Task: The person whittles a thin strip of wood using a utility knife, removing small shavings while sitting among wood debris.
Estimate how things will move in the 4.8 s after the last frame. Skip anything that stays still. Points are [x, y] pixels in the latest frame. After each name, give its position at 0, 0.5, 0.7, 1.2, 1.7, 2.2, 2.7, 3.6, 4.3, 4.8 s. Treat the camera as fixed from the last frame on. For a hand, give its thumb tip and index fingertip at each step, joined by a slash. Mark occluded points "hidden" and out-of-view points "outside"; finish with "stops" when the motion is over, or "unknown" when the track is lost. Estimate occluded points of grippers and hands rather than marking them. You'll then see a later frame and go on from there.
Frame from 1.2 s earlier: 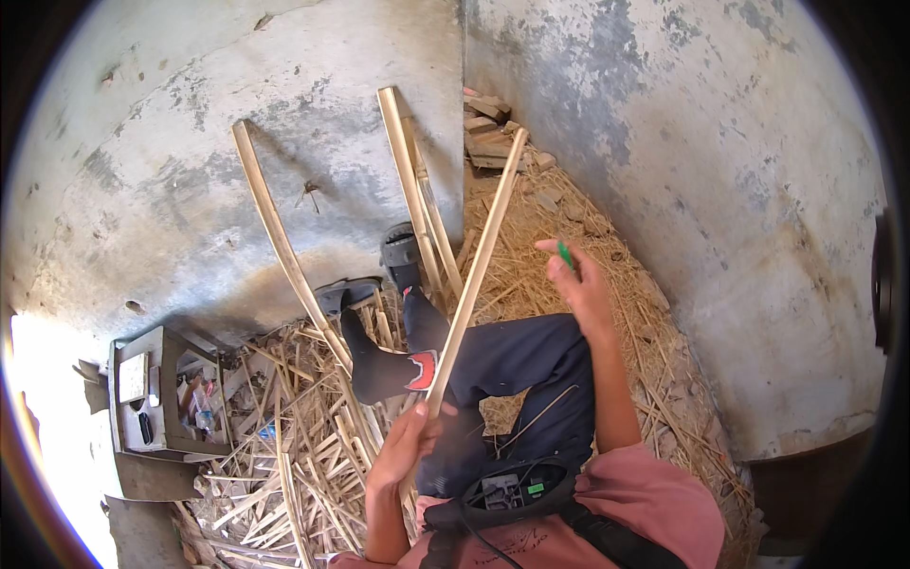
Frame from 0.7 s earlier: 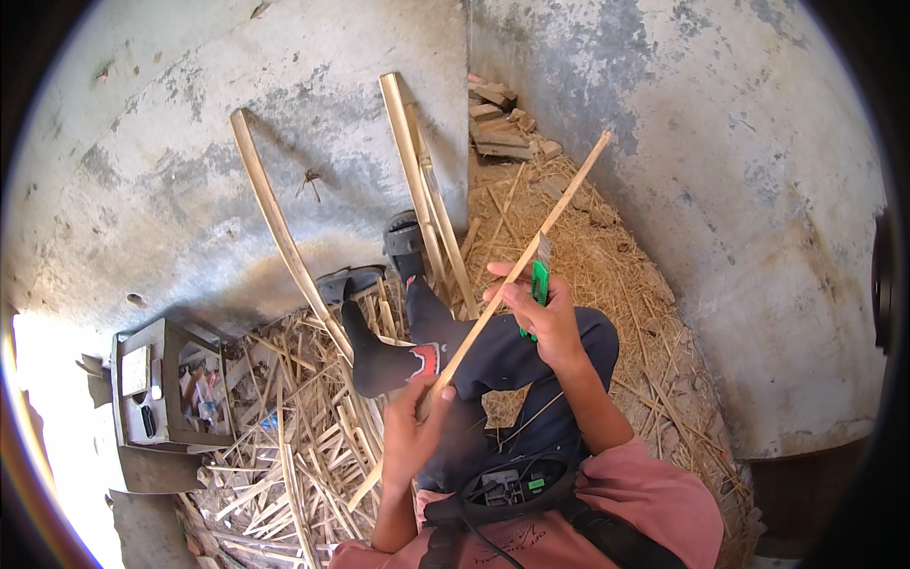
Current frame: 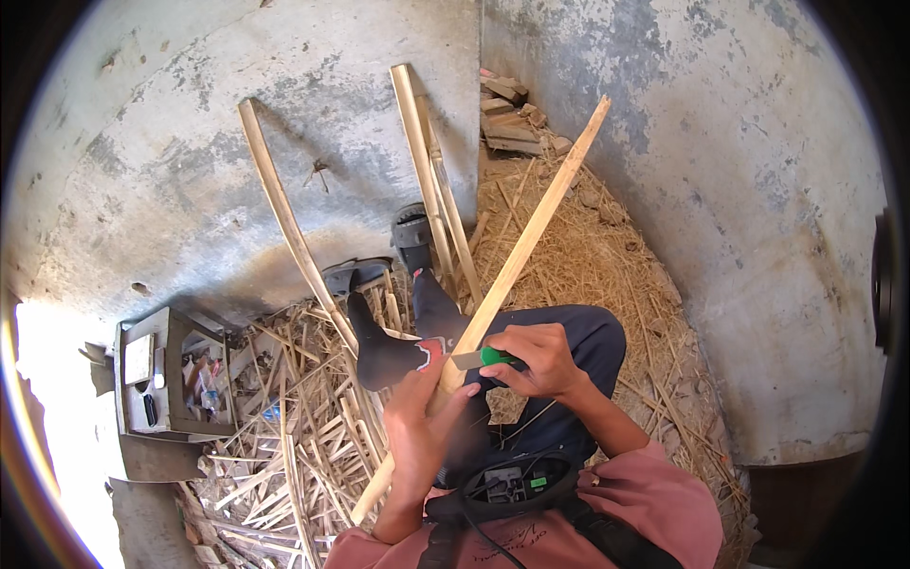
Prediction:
thin wooden strip: [491, 304] [481, 308] [491, 331] [482, 296] [479, 305] [477, 313] [443, 338] [476, 308] [482, 334] [477, 316]
green utility knife: [491, 357] [506, 332] [582, 250] [489, 358] [480, 365] [482, 355] [481, 358] [479, 364] [560, 268] [482, 363]
left hand: [471, 387]/[445, 358] [464, 390]/[442, 368] [470, 406]/[451, 387] [456, 387]/[450, 380] [460, 384]/[442, 374] [450, 381]/[443, 381] [426, 419]/[413, 424] [472, 393]/[435, 370] [470, 413]/[443, 410] [463, 394]/[441, 387]
right hand: [480, 372]/[489, 349] [493, 339]/[505, 319] [563, 251]/[565, 250] [474, 371]/[484, 351] [466, 376]/[478, 357] [471, 366]/[486, 348] [637, 215]/[628, 221] [465, 376]/[479, 355] [546, 266]/[549, 264] [467, 376]/[480, 356]

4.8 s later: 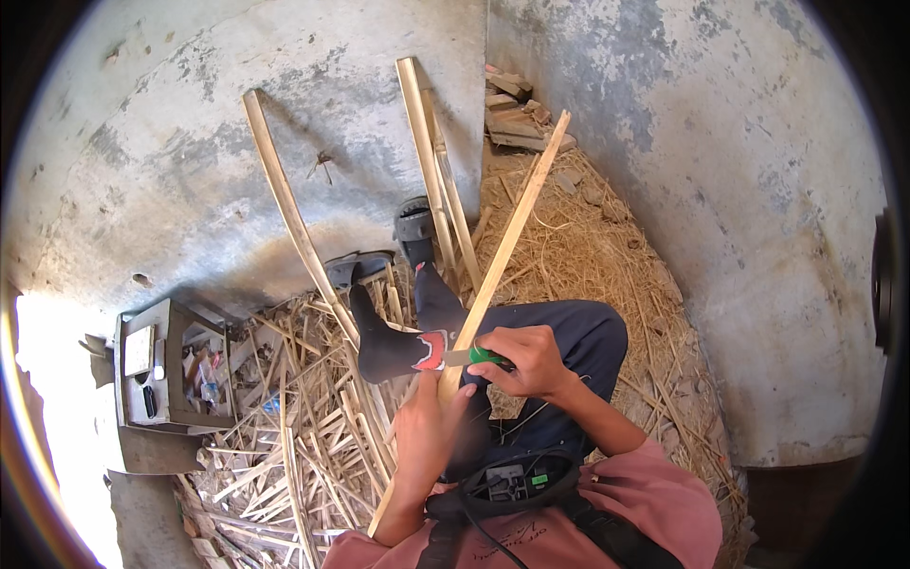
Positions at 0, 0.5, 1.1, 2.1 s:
thin wooden strip: [479, 309] [483, 308] [484, 317] [492, 335]
green utility knife: [483, 356] [484, 355] [491, 344] [565, 270]
left hand: [464, 387]/[442, 380] [463, 389]/[445, 383] [462, 397]/[444, 391] [495, 356]/[497, 336]
right hand: [468, 369]/[481, 349] [470, 367]/[487, 347] [479, 355]/[499, 336] [547, 279]/[562, 262]

